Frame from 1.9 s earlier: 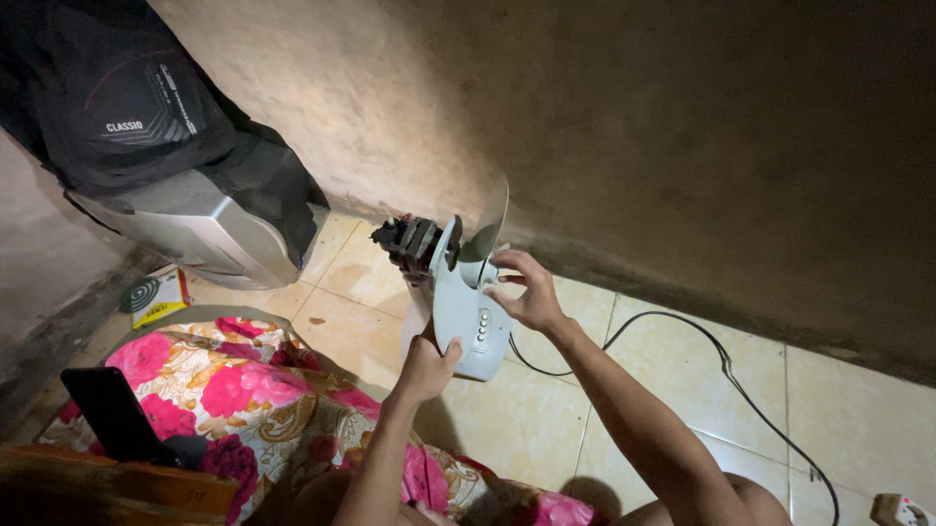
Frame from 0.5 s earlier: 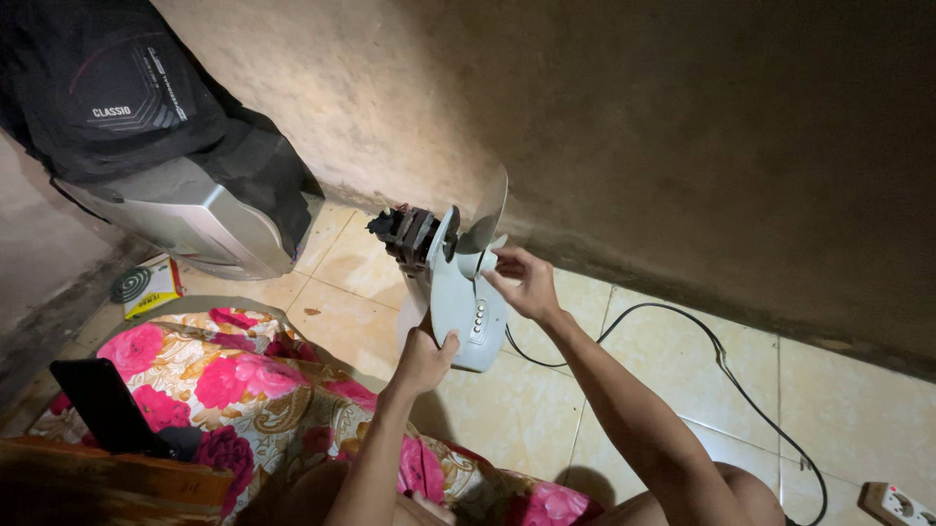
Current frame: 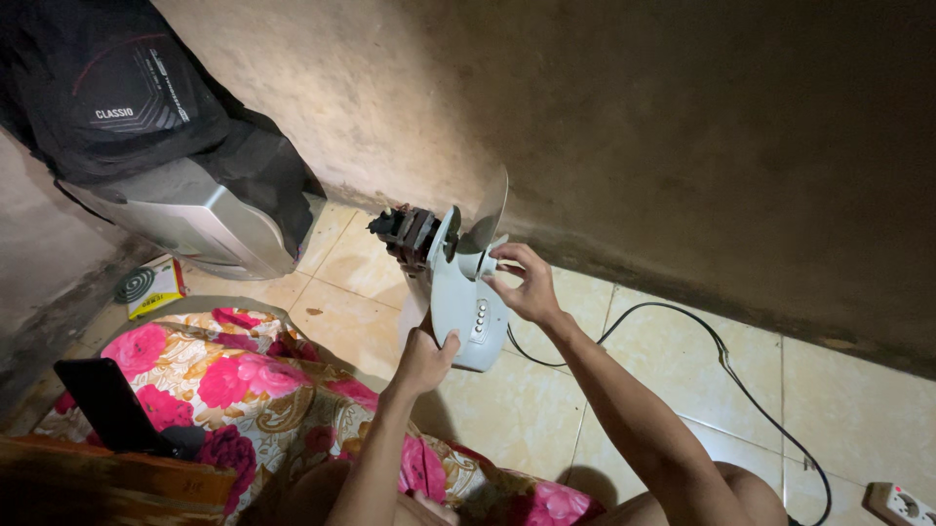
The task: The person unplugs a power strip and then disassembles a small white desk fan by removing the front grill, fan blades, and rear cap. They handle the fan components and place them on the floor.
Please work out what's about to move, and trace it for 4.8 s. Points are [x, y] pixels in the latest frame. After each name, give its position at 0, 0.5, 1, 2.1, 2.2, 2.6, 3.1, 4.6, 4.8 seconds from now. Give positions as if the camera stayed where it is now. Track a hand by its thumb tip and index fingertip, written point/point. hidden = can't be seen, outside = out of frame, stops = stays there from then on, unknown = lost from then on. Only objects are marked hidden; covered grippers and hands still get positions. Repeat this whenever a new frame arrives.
left hand: [454, 331]/[450, 300] [453, 332]/[449, 300] [453, 331]/[448, 300] [446, 302]/[442, 270] [446, 302]/[442, 270] [446, 305]/[443, 274] [446, 305]/[442, 274] [439, 303]/[433, 288] [439, 303]/[434, 290]

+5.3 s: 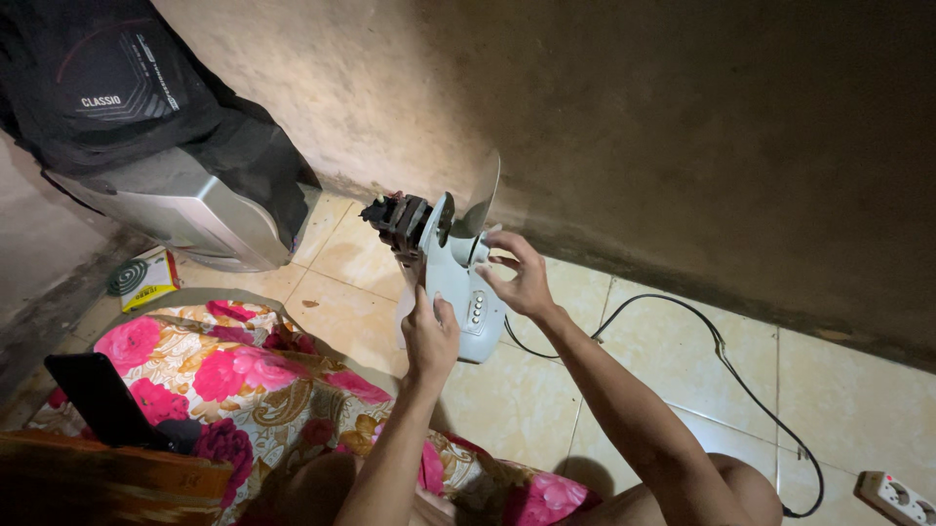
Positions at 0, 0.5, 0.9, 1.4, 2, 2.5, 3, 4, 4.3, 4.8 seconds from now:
small round blade cap: [481, 251] [485, 250] [486, 254] [517, 257] [556, 285] [565, 329] [550, 360] [554, 381] [557, 383] [560, 393]
left hand: [440, 297]/[435, 284] [440, 297]/[435, 282] [440, 297]/[435, 284] [440, 298]/[432, 283] [435, 299]/[428, 284] [444, 313]/[425, 301] [541, 390]/[527, 371] [527, 416]/[516, 395] [523, 418]/[514, 397] [513, 395]/[503, 374]
right hand: [480, 267]/[488, 239] [481, 271]/[495, 234] [486, 251]/[488, 246] [536, 249]/[527, 261] [576, 284]/[565, 284] [574, 336]/[567, 318] [551, 368]/[550, 351] [550, 389]/[549, 370] [559, 391]/[559, 367] [561, 371]/[570, 352]

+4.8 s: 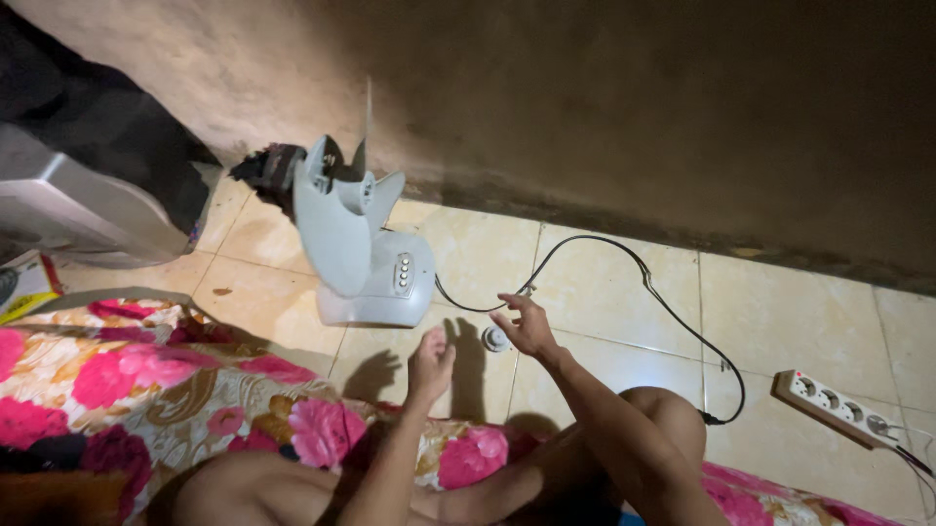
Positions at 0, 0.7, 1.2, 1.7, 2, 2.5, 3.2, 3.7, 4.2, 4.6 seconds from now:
white three-blade fan propeller: [352, 196] [352, 196] [366, 205] [366, 206] [384, 207] [447, 227] [485, 255] [483, 255] [499, 235] [504, 254]
left hand: [453, 348]/[440, 329] [382, 283]/[346, 267] [361, 268]/[350, 252] [362, 271]/[360, 257] [383, 272]/[378, 257] [444, 293]/[436, 278] [445, 322]/[444, 301] [436, 320]/[437, 301] [451, 314]/[458, 293] [457, 331]/[484, 314]
right hand: [493, 314]/[500, 295] [431, 244]/[445, 211] [363, 213]/[385, 172] [361, 212]/[370, 179] [380, 211]/[386, 179] [440, 231]/[451, 197] [577, 256]/[603, 232] [576, 267]/[573, 249] [597, 270]/[560, 240] [616, 283]/[576, 251]

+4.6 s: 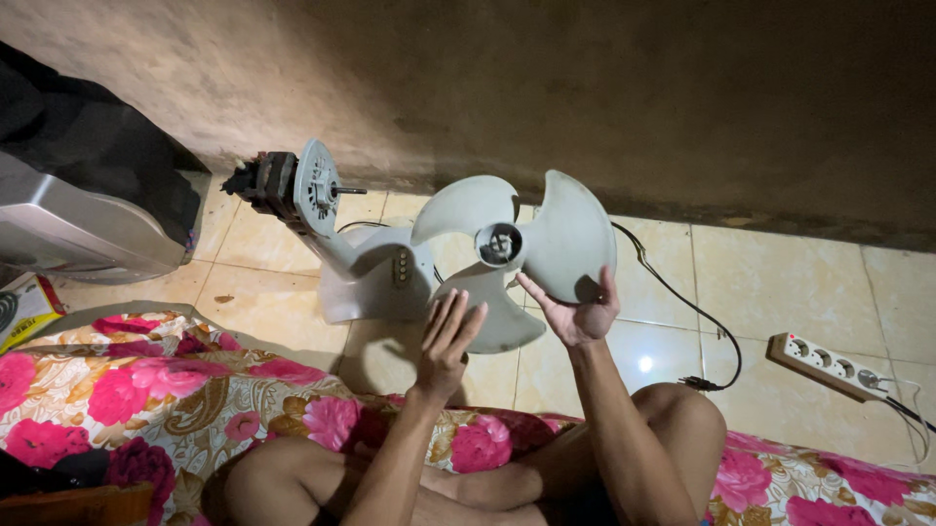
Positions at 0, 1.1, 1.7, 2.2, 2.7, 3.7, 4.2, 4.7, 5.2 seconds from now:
white three-blade fan propeller: [499, 244] [507, 231] [520, 240] [516, 245] [520, 249] [506, 251] stops
white desk fan body with exposed motor: [313, 226] [313, 226] [313, 226] [313, 226] [313, 226] [313, 226] [310, 235] [329, 237] [336, 240]
left hand: [456, 323]/[483, 305] [471, 299]/[465, 284] [454, 314]/[439, 307] [436, 336]/[420, 327] [425, 327]/[412, 316] [308, 213]/[254, 195] [355, 252]/[266, 245] [331, 239]/[298, 239] [320, 236]/[314, 227]
right hand: [613, 267]/[571, 236] [568, 256]/[573, 256] [570, 269]/[570, 267] [541, 286]/[540, 284] [541, 296]/[540, 290] [424, 231]/[423, 219] [337, 170]/[327, 153] [338, 183]/[326, 169] [353, 185]/[341, 170]

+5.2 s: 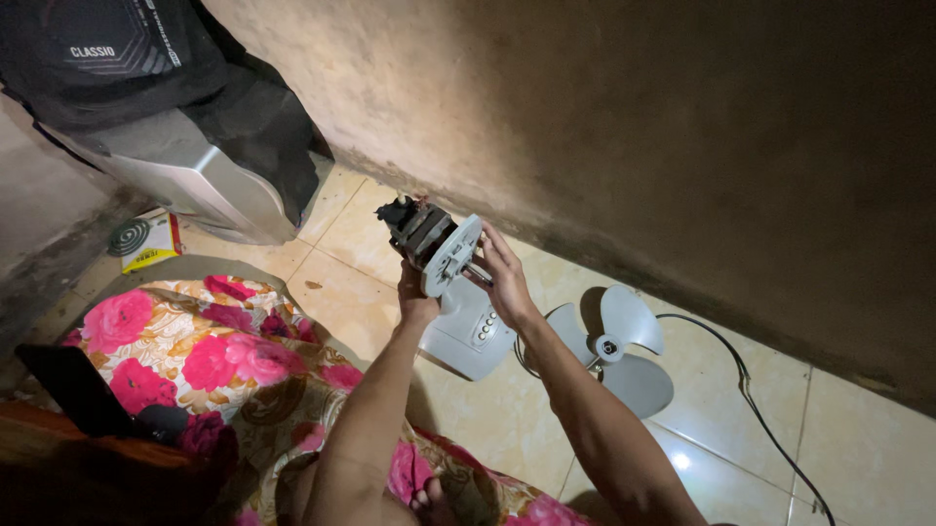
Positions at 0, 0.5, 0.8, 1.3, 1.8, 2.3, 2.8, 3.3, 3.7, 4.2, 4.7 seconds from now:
white desk fan body with exposed motor: [445, 278] [446, 281] [449, 282] [450, 289] [454, 295] [450, 291] [435, 296] [447, 292] [443, 300] stops
white plastic locking ring: [459, 260] [459, 260] [459, 260] [459, 260] [459, 260] [459, 260] [433, 254] [451, 248] stops
left hand: [429, 266]/[426, 256] [444, 273]/[431, 245] [448, 282]/[432, 249] [432, 272]/[440, 263] [447, 281]/[451, 269] [455, 280]/[453, 273] [454, 281]/[458, 261] [450, 277]/[446, 261] [450, 277]/[446, 257] [451, 276]/[444, 254] [455, 283]/[458, 261]
right hand: [488, 243]/[479, 223] [495, 254]/[490, 232] [492, 255]/[491, 230] [494, 252]/[486, 229] [485, 247]/[478, 221] [469, 267]/[482, 221] [419, 276]/[449, 230] [429, 249]/[461, 234] [427, 253]/[455, 237] [427, 257]/[453, 241] [428, 256]/[450, 231]

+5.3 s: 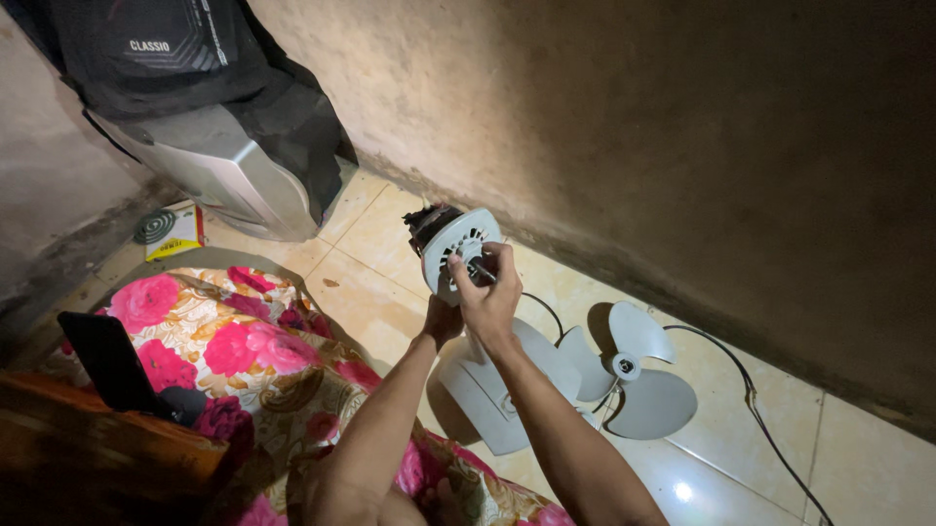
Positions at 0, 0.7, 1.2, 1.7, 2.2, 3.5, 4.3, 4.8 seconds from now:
white desk fan body with exposed motor: [465, 308] [467, 310] [479, 313] [480, 313] [481, 313] [480, 324] stops
white plastic locking ring: [472, 260] [465, 267] [485, 265] [488, 265] [489, 265] [490, 272] stops
left hand: [479, 291]/[471, 266] [482, 289]/[478, 269] [483, 292]/[484, 274] [486, 290]/[478, 269] [489, 289]/[483, 272] stops
right hand: [454, 257]/[479, 251] [452, 272]/[471, 251] [465, 264]/[497, 246] [468, 270]/[502, 244] [472, 268]/[503, 249] [469, 276]/[503, 252] stops

